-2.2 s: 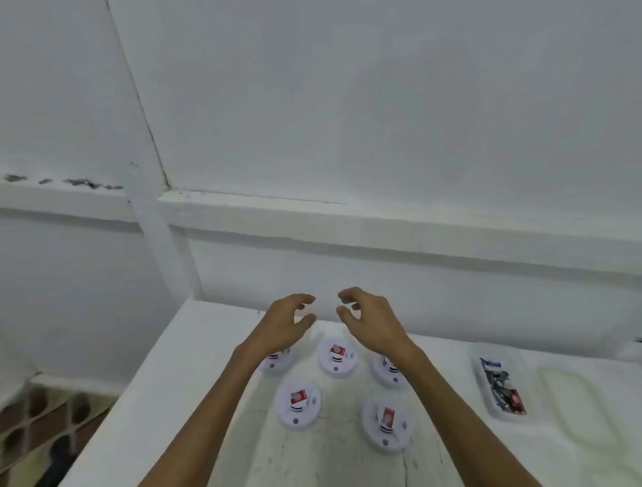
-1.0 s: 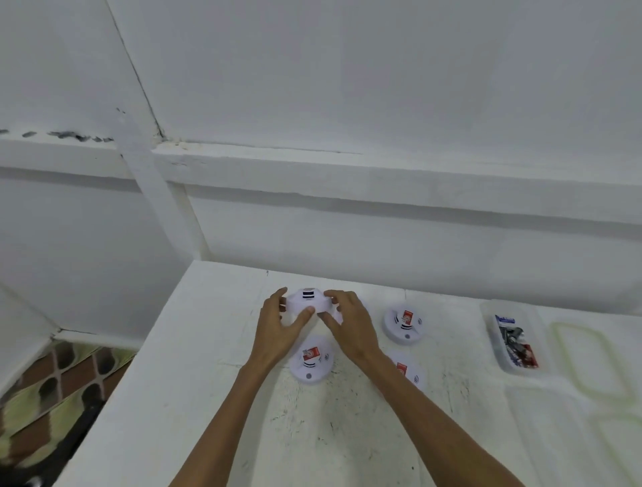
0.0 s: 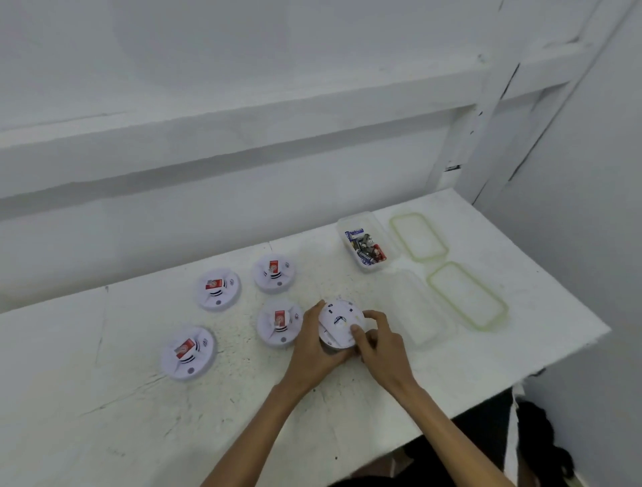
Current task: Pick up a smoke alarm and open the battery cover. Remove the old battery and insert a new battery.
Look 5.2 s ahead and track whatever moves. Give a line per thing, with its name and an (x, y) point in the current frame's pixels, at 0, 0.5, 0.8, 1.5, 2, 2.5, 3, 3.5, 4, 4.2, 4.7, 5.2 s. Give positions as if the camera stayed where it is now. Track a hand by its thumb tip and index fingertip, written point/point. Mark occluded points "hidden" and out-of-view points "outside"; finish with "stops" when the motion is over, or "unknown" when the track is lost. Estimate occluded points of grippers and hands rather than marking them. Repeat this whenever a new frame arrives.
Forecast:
round white smoke alarm: (340, 324) (331, 328) (329, 329) (323, 332) stops
flat white battery cover plate: (341, 321) (332, 325) (330, 326) (326, 328) (325, 329) (324, 330) (328, 328) (365, 321) (361, 327) stops
left hand: (357, 346)/(325, 305) (344, 352)/(313, 306) (343, 347)/(314, 304) (338, 342)/(314, 301) (338, 359)/(308, 305) (334, 355)/(318, 305) (338, 356)/(308, 304) (340, 357)/(312, 309) (336, 359)/(315, 311) (338, 359)/(314, 310) (340, 357)/(315, 304) (342, 362)/(310, 305)
right hand: (355, 327)/(363, 315) (344, 332)/(358, 312) (325, 338)/(343, 315) (321, 345)/(336, 314) (322, 344)/(334, 310) (318, 343)/(335, 318) (321, 343)/(337, 313) (367, 325)/(371, 314) (365, 343)/(369, 323) (366, 347)/(368, 328) (333, 322)/(331, 314) (316, 315)/(323, 314)

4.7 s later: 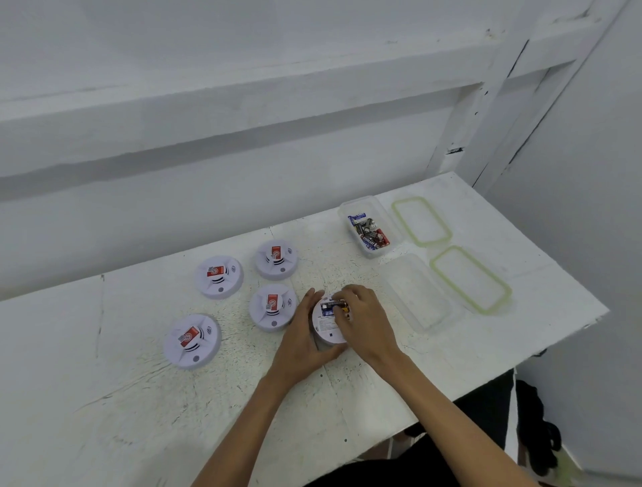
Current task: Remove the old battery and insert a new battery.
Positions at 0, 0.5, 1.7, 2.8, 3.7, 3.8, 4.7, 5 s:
round white smoke alarm: (332, 320) (330, 320) (331, 320) (342, 311) stops
black battery: (334, 302) hidden hidden (386, 260) (394, 286) stops
left hand: (347, 342)/(320, 289) (349, 346)/(315, 291) (351, 344)/(314, 291) (356, 335)/(327, 292) stops
right hand: (339, 307)/(336, 299) (322, 300)/(328, 300) (324, 305)/(327, 300) (387, 263)/(384, 255) (398, 289)/(395, 288) (400, 289)/(395, 289) (362, 298)/(354, 311) (363, 300)/(352, 307)

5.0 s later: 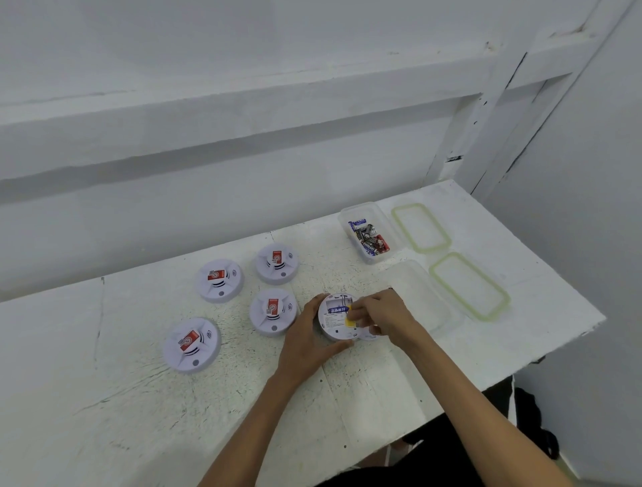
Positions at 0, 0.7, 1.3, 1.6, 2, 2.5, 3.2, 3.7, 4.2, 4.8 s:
blue and yellow battery: (340, 309) (342, 308) (343, 308) (356, 294) (409, 278) (400, 296) stops
left hand: (356, 339)/(331, 296) (356, 340)/(332, 297) (357, 340)/(332, 297) (357, 340)/(331, 295) (356, 340)/(329, 297) (357, 340)/(329, 297) (357, 341)/(329, 296) (347, 326)/(318, 290) stops
right hand: (364, 305)/(352, 312) (355, 300)/(353, 310) (355, 303)/(356, 305) (366, 293)/(370, 292) (417, 282)/(416, 280) (410, 304)/(405, 302) (407, 269)/(400, 266) (378, 249)/(377, 249) (375, 254)/(380, 249) (388, 241)/(384, 232)

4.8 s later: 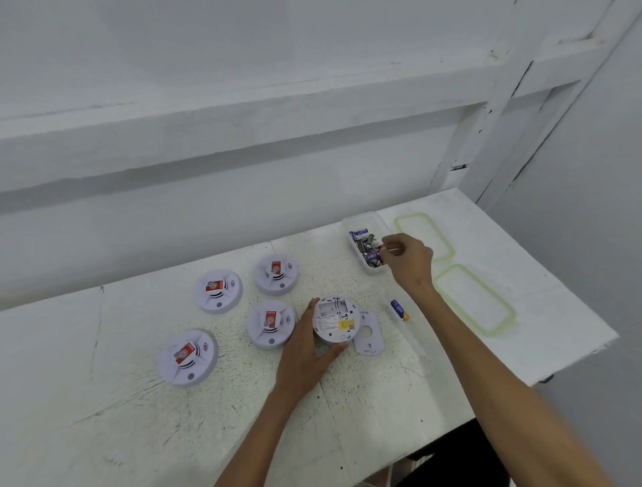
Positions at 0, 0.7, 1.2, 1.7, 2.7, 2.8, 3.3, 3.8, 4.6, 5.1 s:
blue and yellow battery: (376, 252) (336, 305) (332, 305) stops
dark battery with gold end: hidden hidden hidden hidden hidden hidden (369, 247) (356, 268) (334, 312) (333, 315)
right hand: (388, 253)/(385, 244) (327, 302)/(318, 282) (320, 308)/(321, 281) (322, 308)/(332, 283) (381, 254)/(373, 247) (381, 257)/(372, 252) (376, 253)/(367, 239) (352, 276)/(355, 265) (340, 311)/(349, 308) (338, 318)/(344, 314)

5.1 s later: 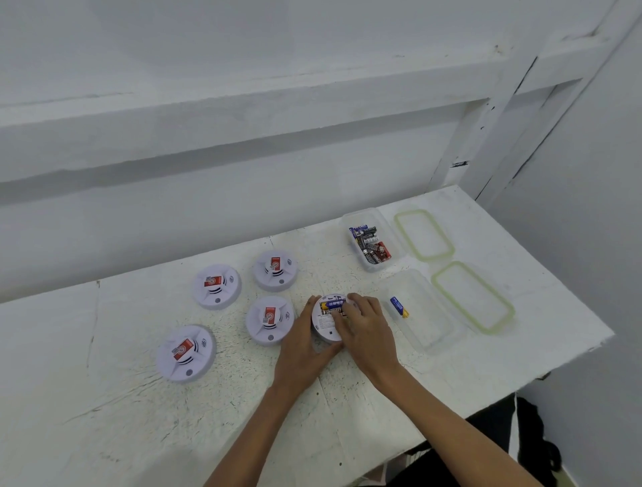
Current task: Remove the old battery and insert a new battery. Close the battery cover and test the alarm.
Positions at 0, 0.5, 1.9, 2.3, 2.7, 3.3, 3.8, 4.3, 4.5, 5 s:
flat white battery cover plate: hidden (365, 320) (358, 322) (344, 315) (337, 315) stops
right hand: (338, 314)/(344, 310) (364, 324)/(367, 304) (347, 331)/(366, 302) (335, 324)/(350, 290) (332, 327)/(337, 287) (328, 331)/(327, 291) (332, 330)/(343, 300) stops

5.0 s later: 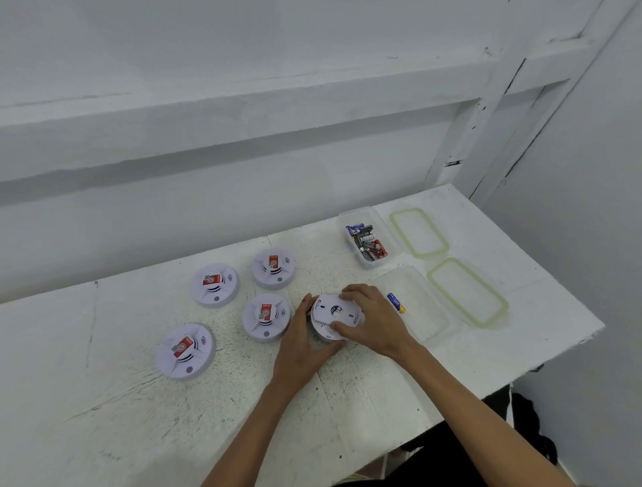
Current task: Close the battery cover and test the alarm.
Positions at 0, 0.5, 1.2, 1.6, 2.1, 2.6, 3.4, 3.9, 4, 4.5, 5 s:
round white smoke alarm: (335, 316) (334, 317) (334, 317) (331, 315) (334, 308) (338, 299) stops
left hand: (347, 337)/(314, 298) (346, 337)/(313, 298) (345, 337)/(314, 299) (342, 331)/(312, 299) (332, 327)/(315, 300) (332, 307)/(325, 291) (341, 317)/(327, 285) (340, 318)/(324, 287) (339, 318)/(323, 287) (340, 317)/(329, 287) (323, 305)/(321, 287)
right hand: (333, 323)/(340, 296) (329, 327)/(340, 301) (326, 326)/(350, 307) (349, 322)/(346, 297) (348, 318)/(351, 303) (356, 297)/(350, 314) (357, 294)/(349, 314) (356, 295)/(345, 312) stops

